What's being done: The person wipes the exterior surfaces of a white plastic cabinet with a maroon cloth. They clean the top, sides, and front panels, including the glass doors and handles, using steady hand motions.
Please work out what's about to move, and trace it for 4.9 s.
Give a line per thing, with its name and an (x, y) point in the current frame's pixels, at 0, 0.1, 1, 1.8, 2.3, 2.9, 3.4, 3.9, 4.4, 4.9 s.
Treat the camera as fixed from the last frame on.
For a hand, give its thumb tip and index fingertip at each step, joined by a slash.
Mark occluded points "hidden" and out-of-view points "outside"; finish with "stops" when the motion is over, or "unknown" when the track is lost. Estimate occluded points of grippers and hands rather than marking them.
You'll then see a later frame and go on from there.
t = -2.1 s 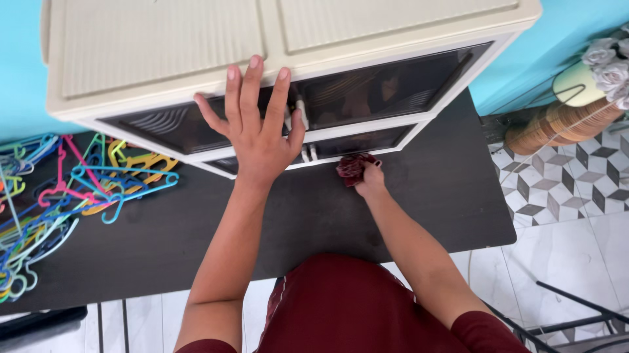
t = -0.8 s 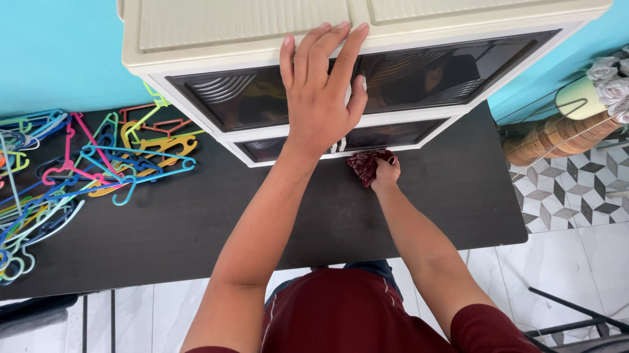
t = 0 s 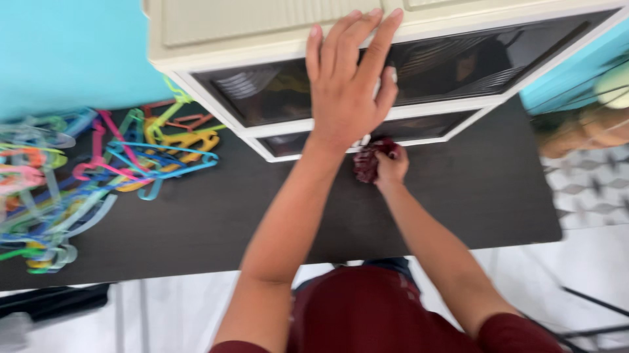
maroon striped cloth: (371, 160) (377, 157) (391, 142) (450, 132) (475, 133) (469, 131) (427, 157) (445, 139) (433, 145) (417, 163)
left hand: (386, 70)/(395, 19) (389, 69)/(399, 16) (391, 72)/(405, 20) stops
right hand: (378, 154)/(388, 144) (381, 148)/(388, 138) (391, 135)/(400, 126) (449, 127)/(461, 118) (477, 129)/(490, 120) (472, 128)/(484, 117) (433, 149)/(441, 146) (449, 134)/(459, 127) (437, 141)/(445, 133) (424, 158)/(430, 152)

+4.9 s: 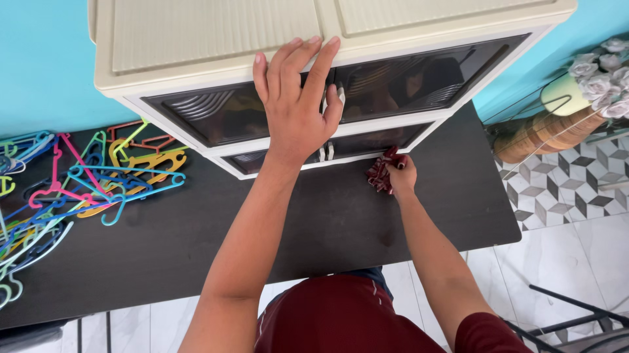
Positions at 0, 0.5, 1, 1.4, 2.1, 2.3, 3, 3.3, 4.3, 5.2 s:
maroon striped cloth: (383, 170) (388, 153) (377, 175) (376, 174) (380, 158) (373, 169) (376, 169) (388, 150) (364, 172) (358, 170)
right hand: (389, 165)/(394, 158) (394, 145)/(403, 133) (383, 170)/(392, 167) (382, 167)/(390, 164) (379, 157)/(387, 148) (377, 170)/(385, 156) (378, 167)/(384, 155) (391, 149)/(401, 139) (371, 171)/(372, 161) (360, 168)/(365, 160)

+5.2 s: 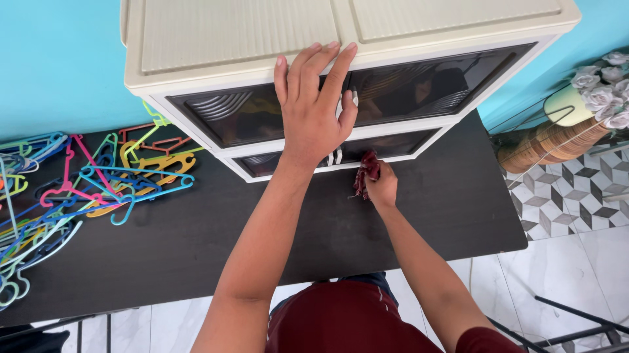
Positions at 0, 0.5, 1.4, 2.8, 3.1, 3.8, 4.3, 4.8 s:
maroon striped cloth: (367, 173) (362, 178) (366, 158) (354, 158) (352, 165) (346, 179) (346, 168) (350, 162)
left hand: (345, 91)/(351, 48) (345, 90)/(350, 48) (346, 92)/(350, 48) (343, 93)/(349, 48) (345, 93)/(351, 48) (228, 101)/(203, 57) (226, 97)/(202, 61) (226, 96)/(202, 58)
right hand: (368, 171)/(373, 162) (370, 172)/(372, 167) (366, 158)/(376, 146) (356, 156)/(364, 144) (352, 166)/(356, 155) (352, 179)/(350, 170) (348, 162)/(356, 152) (352, 162)/(354, 149)

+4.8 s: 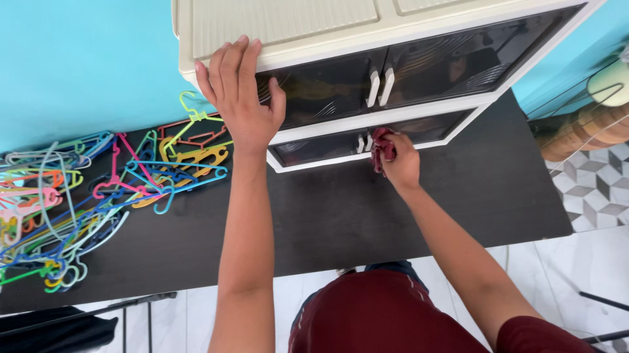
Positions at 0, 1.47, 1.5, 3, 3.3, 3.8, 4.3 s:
maroon striped cloth: (382, 148) (341, 178) (341, 175) (345, 167) (352, 172) (340, 178) (391, 166)
left hand: (273, 80)/(255, 43) (272, 84)/(259, 52) (271, 83)/(259, 52) (273, 86)/(260, 44) (275, 87)/(260, 44) (272, 87)/(260, 43) (261, 92)/(249, 49)
right hand: (383, 148)/(386, 135) (344, 170)/(350, 164) (344, 169)/(351, 164) (344, 167)/(349, 155) (354, 168)/(357, 159) (345, 174)/(347, 162) (397, 165)/(403, 160)

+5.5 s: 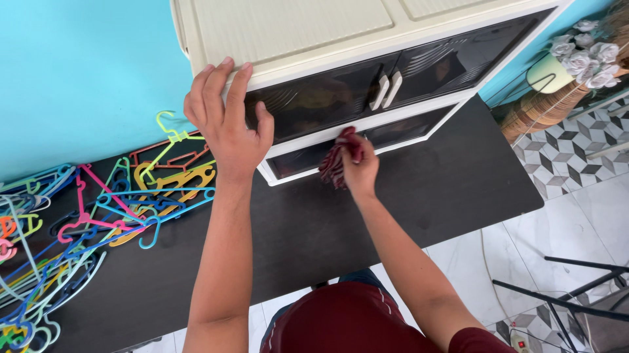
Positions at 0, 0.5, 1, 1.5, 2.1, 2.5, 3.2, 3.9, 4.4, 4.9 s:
maroon striped cloth: (340, 157) (362, 145) (337, 173) (303, 191) (354, 174) (348, 176) (265, 232) (383, 164) (312, 183) (279, 188)
right hand: (344, 148)/(351, 138) (365, 141)/(374, 127) (340, 168)/(346, 161) (304, 188)/(306, 177) (360, 169)/(362, 160) (342, 184)/(339, 173) (254, 250)/(247, 243) (385, 164)/(391, 153) (314, 180)/(320, 167) (283, 186)/(285, 172)

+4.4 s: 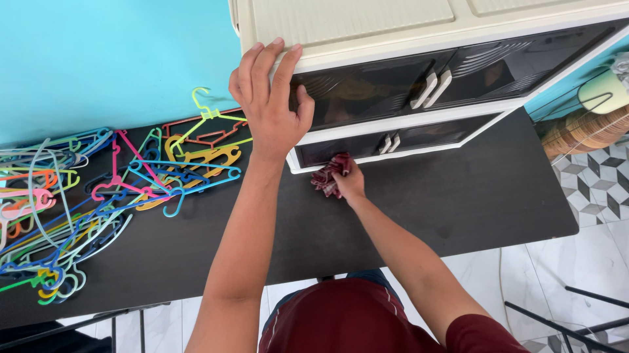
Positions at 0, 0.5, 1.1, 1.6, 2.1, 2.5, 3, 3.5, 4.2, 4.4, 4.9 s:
maroon striped cloth: (331, 175) (299, 175) (293, 176) (300, 183) (311, 165) (388, 148) (320, 162) (389, 149) (371, 155) (370, 155) (320, 161)
left hand: (299, 89)/(296, 48) (300, 92)/(297, 47) (298, 91)/(296, 49) (295, 92)/(296, 49) (297, 93)/(300, 52) (301, 92)/(303, 51) (302, 93)/(301, 53) (297, 91)/(293, 54) (286, 93)/(279, 61) (288, 88)/(283, 57) (291, 95)/(290, 57)
right hand: (334, 172)/(341, 159) (303, 174)/(306, 161) (293, 177)/(291, 164) (305, 183)/(302, 168) (317, 163)/(316, 147) (393, 149)/(395, 136) (327, 162)/(328, 145) (396, 149)/(400, 135) (378, 155)/(383, 137) (377, 154)/(382, 137) (326, 163)/(332, 145)

